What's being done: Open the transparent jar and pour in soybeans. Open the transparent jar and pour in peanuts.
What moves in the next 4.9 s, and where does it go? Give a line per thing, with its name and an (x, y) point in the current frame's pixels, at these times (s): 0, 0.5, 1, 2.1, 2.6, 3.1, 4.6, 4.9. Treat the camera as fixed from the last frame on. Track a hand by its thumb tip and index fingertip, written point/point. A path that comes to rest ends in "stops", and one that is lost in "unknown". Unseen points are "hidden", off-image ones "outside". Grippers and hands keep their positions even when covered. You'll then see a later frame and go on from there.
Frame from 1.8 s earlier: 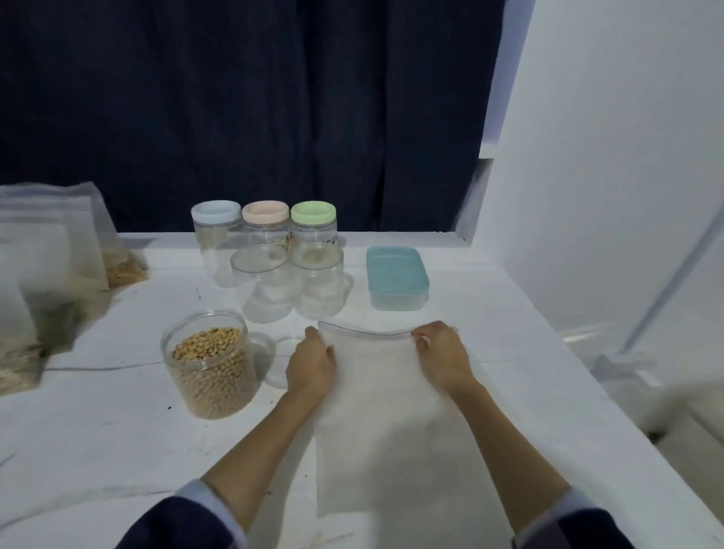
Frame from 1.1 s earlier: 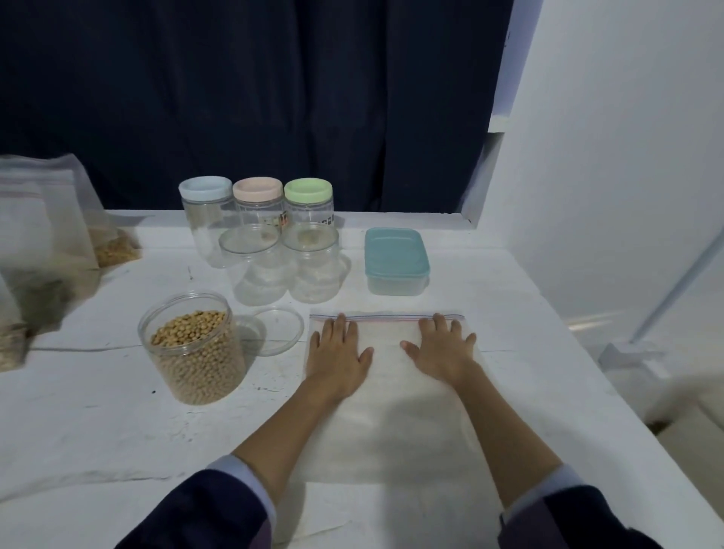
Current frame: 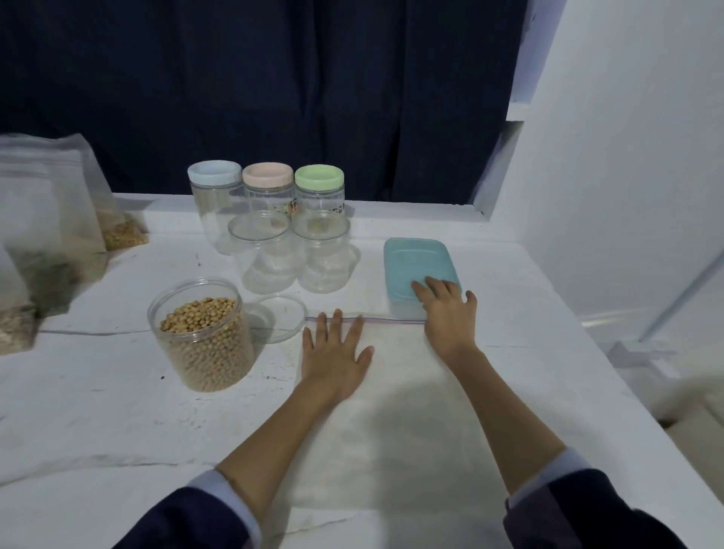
clear jar of soybeans: (204, 337) (204, 337) (213, 337) (203, 343) (206, 337) (204, 336) (263, 300) (263, 300)
clear round jar lid: (275, 318) (265, 302) (255, 286) (201, 306) (200, 308) (194, 308) (293, 278) (293, 278)
clear plastic jar: (264, 254) (264, 254) (264, 254) (264, 254) (264, 254) (264, 254) (258, 252) (191, 284)
clear round jar lid: (259, 225) (259, 225) (259, 225) (259, 225) (259, 225) (259, 225) (245, 220) (164, 249)
left hand: (368, 342)/(354, 309) (285, 255)/(288, 231) (179, 280)/(203, 287) (178, 301)/(208, 288) (144, 287)/(202, 295) (155, 291)/(205, 295) (184, 294)/(178, 275) (190, 310)/(161, 283)
right hand: (437, 306)/(418, 274) (320, 301)/(305, 282) (289, 295)/(281, 295) (197, 279)/(194, 275) (277, 259)/(244, 302) (174, 351)/(218, 276) (244, 250)/(254, 222) (136, 262)/(178, 243)

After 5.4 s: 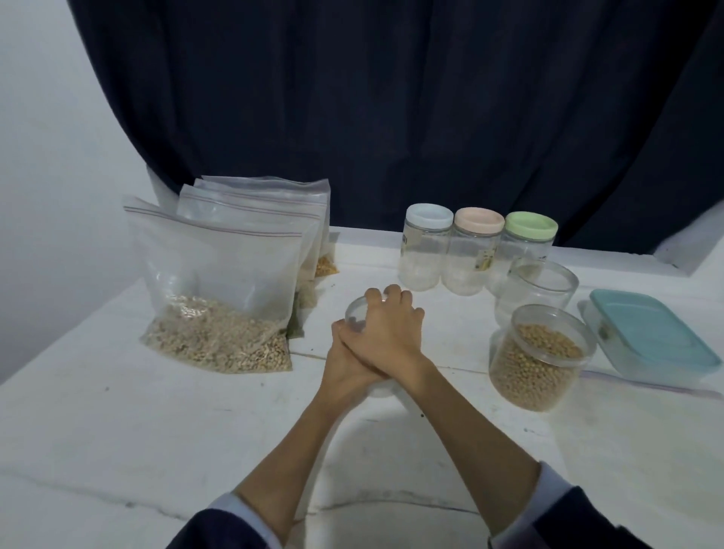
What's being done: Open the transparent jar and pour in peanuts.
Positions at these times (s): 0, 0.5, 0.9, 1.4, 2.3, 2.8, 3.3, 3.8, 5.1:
clear round jar lid: (376, 315) (365, 320) (385, 269) (434, 363) (427, 395) stops
zip bag of pale peanuts: (217, 294) (217, 294) (217, 294) (217, 294) (228, 291) (232, 299) (249, 314) (269, 363) (269, 359)
left hand: (402, 361)/(372, 325) (388, 378)/(364, 320) (385, 381)/(360, 322) (388, 385)/(360, 322) (248, 244)/(258, 269) (193, 229)/(201, 233) (202, 162)/(199, 163) (286, 273)/(244, 282) (234, 278)/(228, 296)
right hand: (342, 319)/(365, 294) (330, 323)/(352, 290) (385, 271)/(390, 250) (445, 359)/(452, 343) (316, 225)/(306, 220) (201, 236)/(219, 251) (195, 149)/(199, 199) (250, 250)/(257, 275) (291, 284)/(298, 287)

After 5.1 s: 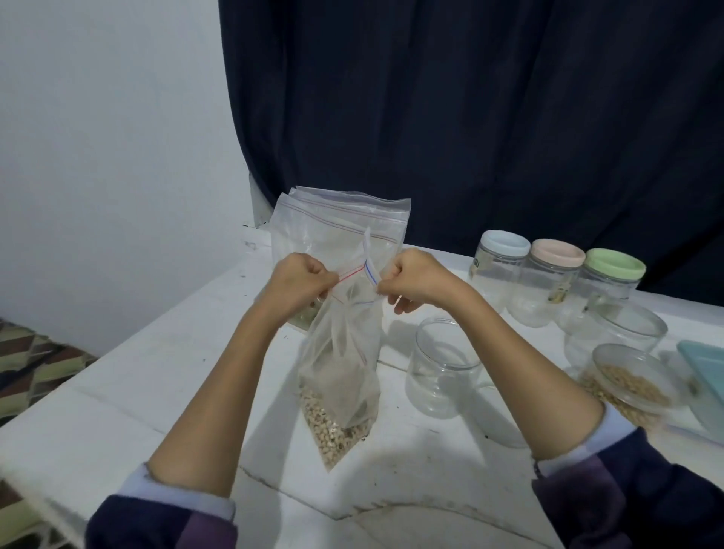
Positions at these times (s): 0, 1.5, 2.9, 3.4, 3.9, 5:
zip bag of pale peanuts: (342, 357) (339, 354) (318, 345) (341, 276) (354, 248) (380, 223)
left hand: (334, 277)/(328, 293) (347, 256)/(355, 255) (268, 234)/(262, 244) (191, 274)/(215, 286) (232, 241)/(287, 231) (294, 168)/(301, 172)
right hand: (382, 289)/(387, 293) (326, 357)/(336, 348) (277, 282)/(295, 282) (295, 170)/(315, 181) (350, 136)/(359, 154) (446, 132)/(443, 153)

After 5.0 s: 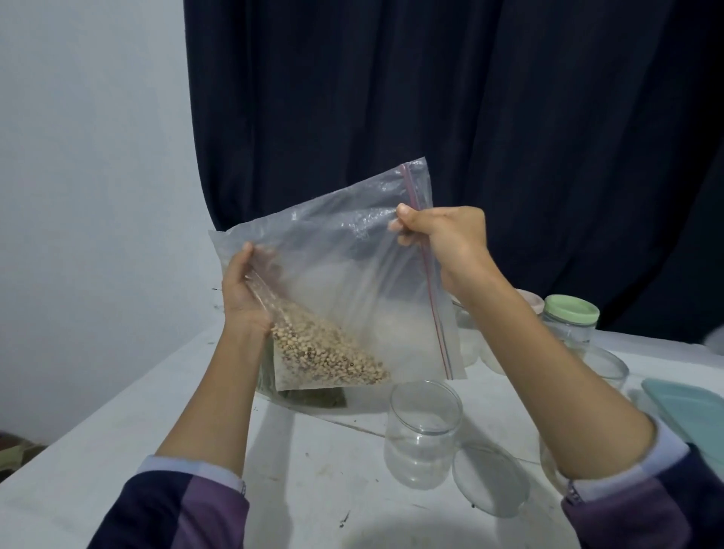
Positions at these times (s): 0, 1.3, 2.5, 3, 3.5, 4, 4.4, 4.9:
zip bag of pale peanuts: (345, 289) (360, 307) (376, 305) (383, 307) stops
left hand: (259, 241)/(265, 245) (264, 224)/(291, 240) (303, 198)/(298, 231) (305, 193)/(301, 227) (302, 195)/(301, 227) (300, 199)/(297, 232) (298, 196)/(295, 231) (295, 190)/(294, 228)
right hand: (398, 207)/(397, 225) (433, 243)/(419, 259) (460, 249)/(444, 259) (452, 249)/(447, 261) (455, 244)/(449, 278) (447, 287)/(448, 276) (456, 269)/(447, 275) (451, 266)/(444, 272)

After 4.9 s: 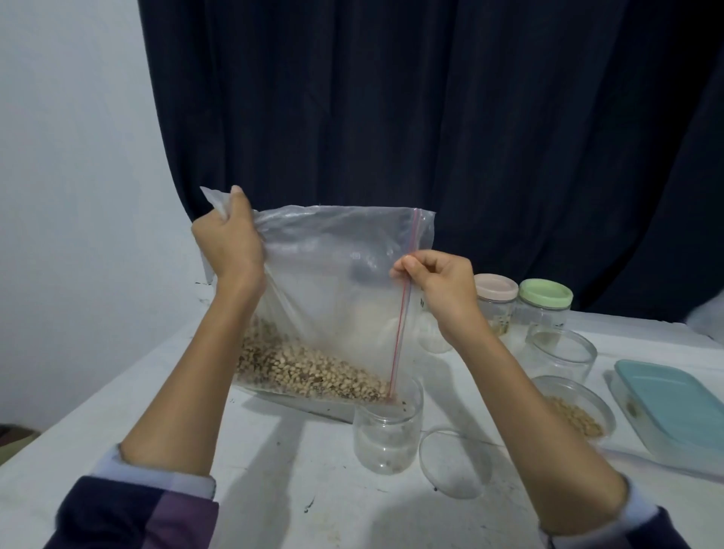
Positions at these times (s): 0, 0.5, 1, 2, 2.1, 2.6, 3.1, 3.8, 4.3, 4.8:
zip bag of pale peanuts: (330, 303) (329, 303) (326, 301) (311, 296) (308, 299) (309, 300) (309, 305) (302, 294) stops
left hand: (236, 188)/(233, 228) (233, 189)/(229, 228) (230, 186)/(227, 224) (208, 188)/(203, 228) (207, 190)/(202, 230) (217, 188)/(207, 232) (223, 187)/(207, 228) (200, 185)/(193, 227) stops
right hand: (404, 258)/(393, 265) (400, 258)/(389, 265) (398, 256)/(386, 262) (385, 248)/(372, 254) (382, 250)/(369, 256) (384, 251)/(372, 258) (382, 253)/(370, 260) (377, 247)/(364, 253) stops

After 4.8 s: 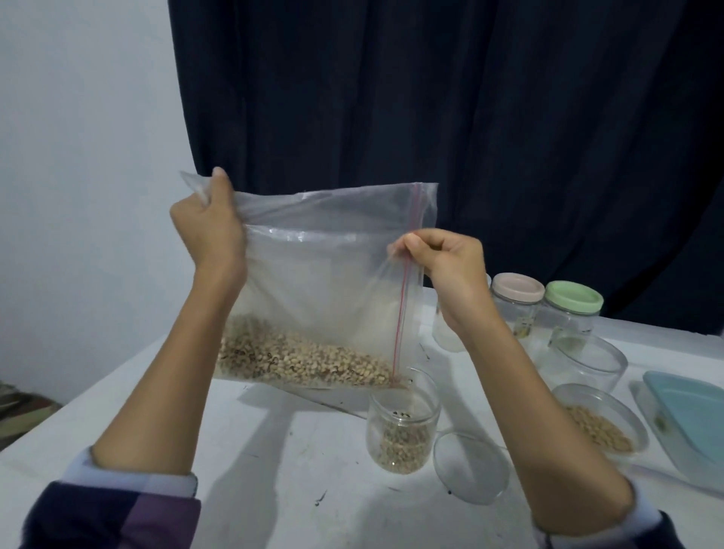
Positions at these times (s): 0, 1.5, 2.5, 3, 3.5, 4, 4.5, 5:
left hand: (226, 170)/(217, 211) (253, 160)/(238, 204) (250, 161)/(234, 203) (247, 159)/(231, 201) (244, 161)/(226, 203) (241, 159)/(225, 201) (239, 160)/(220, 206) (241, 164)/(221, 208)

